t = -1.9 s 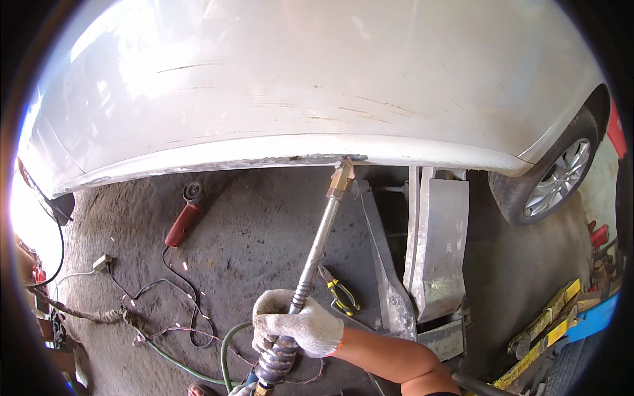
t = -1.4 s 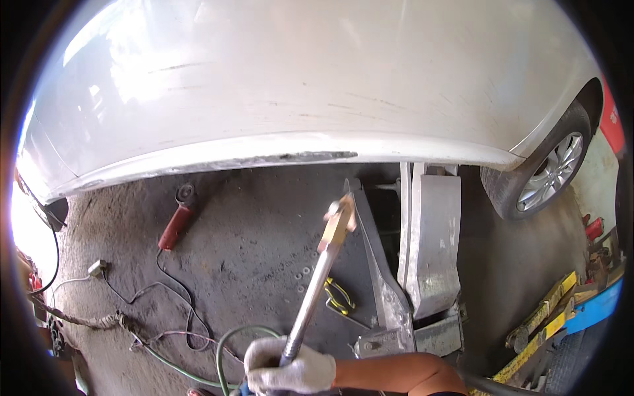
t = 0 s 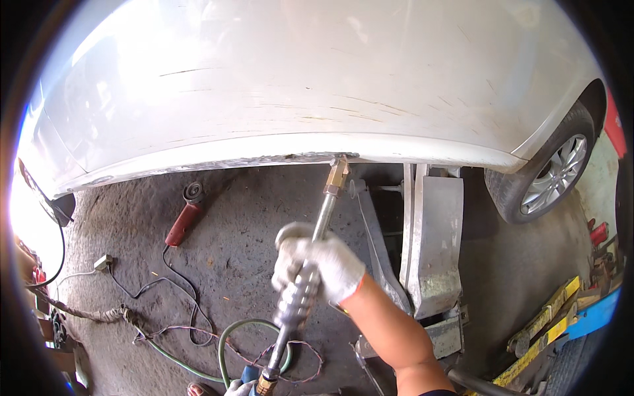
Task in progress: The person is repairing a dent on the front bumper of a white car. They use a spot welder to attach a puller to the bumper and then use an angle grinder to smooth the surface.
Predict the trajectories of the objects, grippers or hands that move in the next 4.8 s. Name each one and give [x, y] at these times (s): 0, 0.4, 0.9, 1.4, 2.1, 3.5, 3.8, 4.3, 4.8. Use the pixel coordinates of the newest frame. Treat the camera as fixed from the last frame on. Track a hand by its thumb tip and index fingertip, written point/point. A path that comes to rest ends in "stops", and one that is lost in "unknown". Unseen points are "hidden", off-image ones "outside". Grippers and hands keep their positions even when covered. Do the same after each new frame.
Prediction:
slide hammer dent puller with blue welding grip: [307, 272] [313, 302] [313, 279] [313, 268] [308, 276] [240, 308] [189, 339] [140, 336] [210, 335]
pliers with yellow and black handles: [339, 289] [339, 289] [339, 289] [339, 289] [339, 289] [339, 289] [332, 280] [338, 283] [264, 306]
left hand: outside/[260, 391] [244, 379]/[245, 376] [254, 379]/[255, 378] [256, 380]/[259, 382] [257, 376]/[266, 390] [214, 343]/[209, 304] [211, 336]/[207, 355] [145, 323]/[148, 338] [230, 341]/[230, 349]
right hand: [289, 256]/[285, 258] [266, 337]/[264, 335] [313, 257]/[302, 284] [311, 245]/[307, 271] [288, 261]/[284, 277] [224, 327]/[229, 327] [328, 290]/[333, 283] [333, 285]/[335, 289] [269, 314]/[290, 310]

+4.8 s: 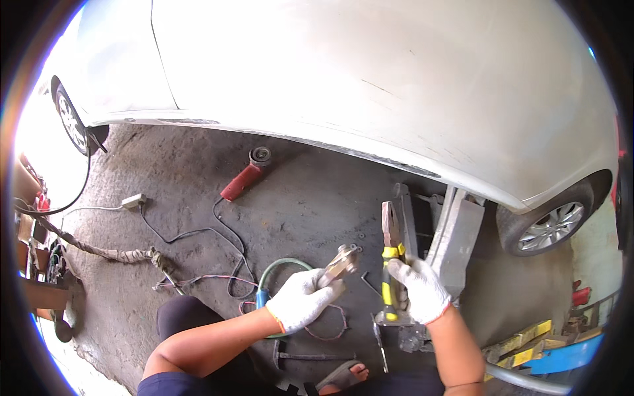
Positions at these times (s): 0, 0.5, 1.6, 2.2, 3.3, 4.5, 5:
slide hammer dent puller with blue welding grip: [319, 282] [325, 301] [328, 332] [323, 344] [296, 280] [322, 293] [351, 310]
pliers with yellow and black handles: [392, 257] [415, 277] [397, 312] [403, 331] [349, 244] [366, 276] [366, 276]
left hand: [340, 287]/[335, 295] [348, 311]/[344, 317] [355, 353]/[346, 329] [344, 355]/[334, 342] [319, 271]/[315, 281] [337, 304]/[333, 300] [286, 307]/[266, 298]
right hand: [390, 264]/[392, 265] [387, 303]/[389, 296] [420, 300]/[421, 278] [424, 334]/[425, 318] [378, 267]/[367, 223] [312, 309]/[310, 296] [364, 293]/[361, 298]

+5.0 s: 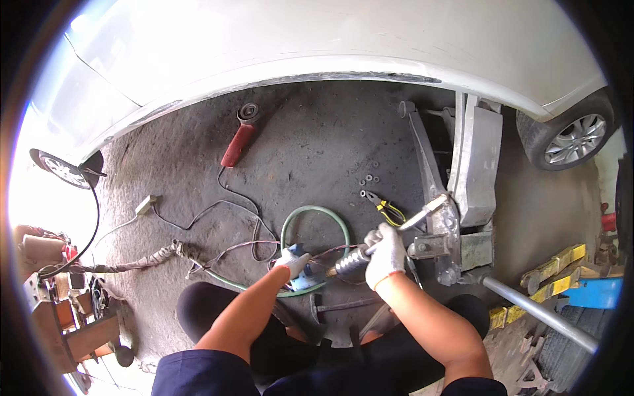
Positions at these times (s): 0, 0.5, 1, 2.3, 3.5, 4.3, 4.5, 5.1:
slide hammer dent puller with blue welding grip: [374, 247] [394, 223] [379, 193] [371, 181] [375, 177] [378, 179] [392, 211] [374, 183]
left hand: [310, 258]/[290, 254] [308, 261]/[288, 270] [321, 267]/[310, 276] [318, 264]/[319, 268] [318, 270]/[324, 272] [322, 266]/[332, 273] [321, 275]/[326, 274] [318, 268]/[328, 274]
right hand: [381, 228]/[379, 234] [415, 192]/[409, 220] [391, 166]/[380, 184] [388, 143]/[375, 165] [383, 141]/[373, 160] [362, 172]/[365, 175] [359, 225]/[359, 222] [389, 162]/[378, 179]

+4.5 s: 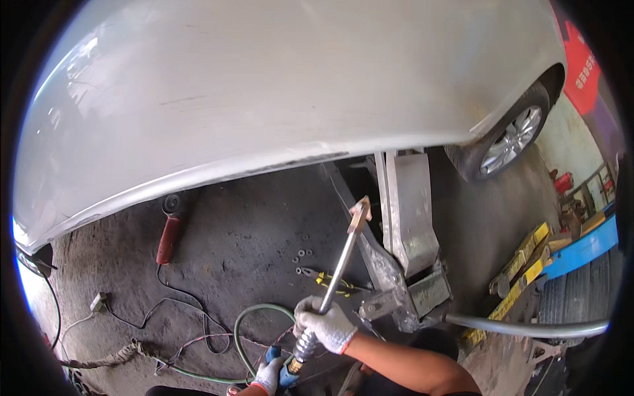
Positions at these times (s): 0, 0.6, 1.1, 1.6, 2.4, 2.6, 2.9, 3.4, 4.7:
slide hammer dent puller with blue welding grip: [332, 287] [307, 266] [305, 260] [314, 273] [298, 257] [300, 258] [301, 257] [302, 256] [310, 265]
right hand: [298, 317]/[297, 314] [313, 252]/[305, 272] [309, 249]/[301, 266] [324, 262]/[313, 281] [309, 251]/[296, 273] [309, 251]/[297, 273] [308, 250]/[297, 272] [307, 249]/[298, 271] [286, 281]/[290, 288]

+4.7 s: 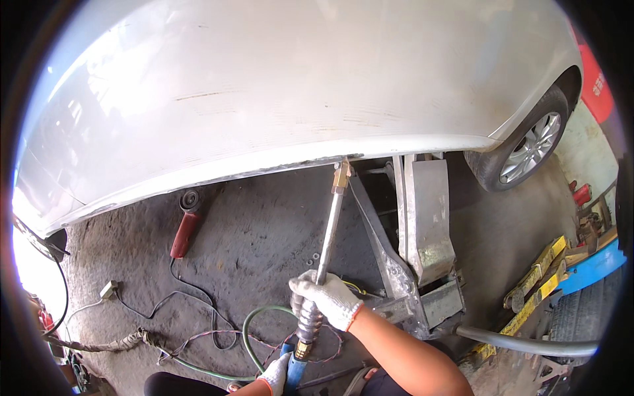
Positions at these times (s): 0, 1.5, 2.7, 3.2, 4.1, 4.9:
slide hammer dent puller with blue welding grip: [322, 267] [321, 259] [330, 261] [327, 263] [330, 265] [309, 289]
left hand: [286, 351]/[300, 358] [285, 356]/[293, 355] [292, 361]/[302, 364] [289, 355]/[300, 360] [289, 353]/[296, 358] [268, 385]/[263, 380]
right hand: [294, 281]/[298, 288] [323, 250]/[315, 266] [320, 254]/[318, 271] [307, 261]/[310, 263] [313, 227]/[317, 258] [300, 283]/[312, 303]

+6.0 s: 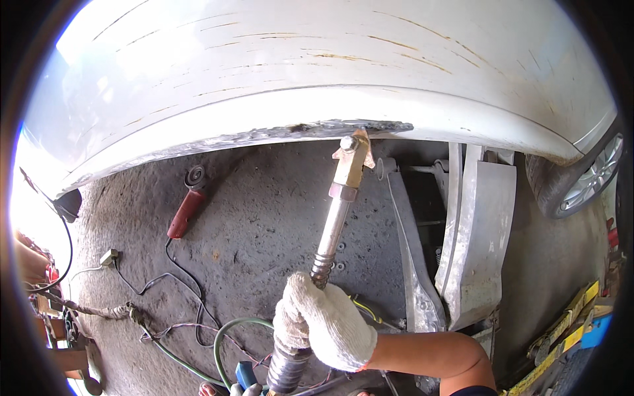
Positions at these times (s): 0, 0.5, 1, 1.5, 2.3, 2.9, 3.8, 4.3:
slide hammer dent puller with blue welding grip: [320, 272] [324, 274] [324, 275] [316, 270] [327, 323] [328, 284] [333, 289] [338, 278]
left hand: [255, 385]/[256, 387] [257, 386]/[257, 386] [258, 386]/[259, 385] [254, 379]/[265, 384] outside/[266, 391] [277, 375]/[277, 374] stops
right hand: [291, 276]/[299, 310] [291, 275]/[302, 312] [290, 278]/[300, 313] [281, 271]/[296, 309] [265, 377]/[276, 375] [284, 311]/[288, 340] [290, 308]/[292, 337] [279, 331]/[291, 336]

